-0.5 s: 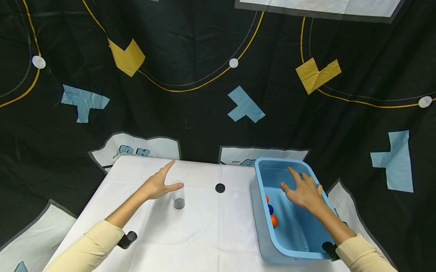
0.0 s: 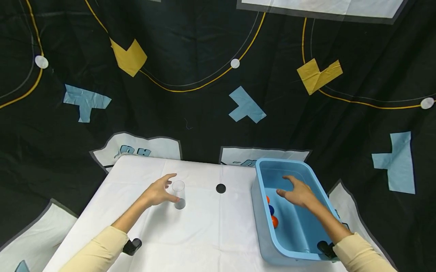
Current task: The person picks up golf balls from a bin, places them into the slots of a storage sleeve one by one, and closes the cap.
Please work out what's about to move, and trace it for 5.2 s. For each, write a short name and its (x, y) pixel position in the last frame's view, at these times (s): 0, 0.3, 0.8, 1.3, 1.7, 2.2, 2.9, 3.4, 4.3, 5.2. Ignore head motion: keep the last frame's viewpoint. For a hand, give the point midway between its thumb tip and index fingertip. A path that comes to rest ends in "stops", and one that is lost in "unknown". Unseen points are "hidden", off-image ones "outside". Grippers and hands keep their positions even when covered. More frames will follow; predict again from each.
clear plastic storage tube: (179, 195) (179, 195) (180, 195) (182, 192) (190, 189) (196, 191) (194, 192) (193, 192) (191, 192) (198, 191)
orange golf ball: (275, 222) (275, 222) (275, 222) (275, 222) (275, 222) (275, 222) (275, 222) (275, 222) (277, 224) (281, 199)
left hand: (178, 188) (179, 194) (179, 195) (184, 191) (195, 187) (202, 190) (200, 190) (199, 191) (196, 191) (204, 189)
right hand: (282, 183) (282, 188) (280, 188) (283, 187) (281, 190) (282, 200) (276, 215) (276, 217) (276, 219) (283, 193)

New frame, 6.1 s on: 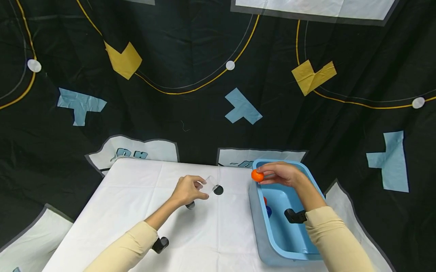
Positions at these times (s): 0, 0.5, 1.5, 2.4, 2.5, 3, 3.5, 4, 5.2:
orange golf ball: (258, 175) (235, 177) (224, 183) (199, 203) (199, 203) (196, 202) (195, 202) (195, 203) (190, 202)
right hand: (258, 171) (235, 173) (223, 179) (230, 177) (232, 175) (253, 170) (274, 183) (273, 196) (268, 209)

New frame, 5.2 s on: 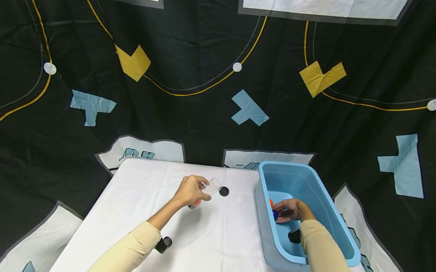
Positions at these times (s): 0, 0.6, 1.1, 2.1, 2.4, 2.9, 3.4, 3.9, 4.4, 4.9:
blue golf ball: (275, 215) (276, 215) (280, 206) (246, 178) (234, 182) (228, 186) (211, 195) (208, 194) (206, 195) (203, 195)
left hand: (210, 192) (210, 192) (210, 192) (217, 194) (218, 194) (220, 194) (217, 194) (215, 193) (213, 194) (210, 193)
right hand: (274, 211) (274, 212) (281, 202) (246, 173) (233, 179) (226, 182) (231, 178) (259, 169) (277, 180) (275, 194)

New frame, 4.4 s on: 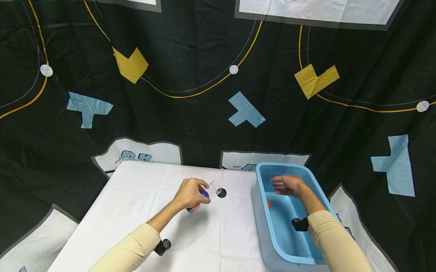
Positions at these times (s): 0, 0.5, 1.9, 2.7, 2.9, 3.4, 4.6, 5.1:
clear plastic storage tube: (204, 196) (201, 196) (200, 197) (207, 197) (208, 197) (208, 196) (195, 196) (188, 197)
orange golf ball: (195, 206) (192, 206) (191, 206) (199, 207) (199, 208) (199, 207) (186, 208) (180, 207)
blue golf ball: (204, 196) (201, 196) (200, 196) (208, 196) (208, 196) (208, 196) (195, 196) (188, 196)
orange golf ball: (268, 205) (268, 205) (272, 196) (235, 181) (227, 185) (223, 187) (203, 190) (196, 190)
left hand: (211, 195) (207, 194) (206, 195) (214, 196) (215, 196) (216, 196) (202, 196) (196, 196)
right hand: (274, 180) (272, 195) (275, 192) (235, 178) (226, 182) (222, 184) (227, 173) (224, 172)

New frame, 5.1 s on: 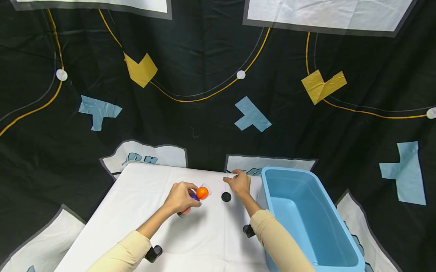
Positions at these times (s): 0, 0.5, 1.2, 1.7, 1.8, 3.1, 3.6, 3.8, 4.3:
clear plastic storage tube: (194, 199) (192, 200) (191, 200) (194, 199) (195, 199) (209, 203) (216, 203) (218, 205) (218, 206)
orange golf ball: (186, 210) (184, 210) (182, 211) (186, 209) (187, 210) (200, 213) (209, 215) (213, 216) (213, 217)
blue golf ball: (194, 199) (192, 199) (191, 200) (194, 198) (195, 198) (209, 202) (216, 203) stops
orange golf ball: (202, 193) (200, 193) (199, 194) (202, 192) (203, 192) (217, 197) (223, 198) (225, 201) (224, 202)
round black cap: (226, 196) (226, 196) (227, 196) (222, 186) (221, 182) (229, 189) (230, 192) stops
left hand: (201, 199) (199, 199) (198, 200) (201, 198) (202, 198) (216, 203) (224, 204) (226, 208) (225, 208)
right hand: (229, 175) (228, 193) (227, 199) (223, 188) (222, 184) (225, 193) (227, 196) stops

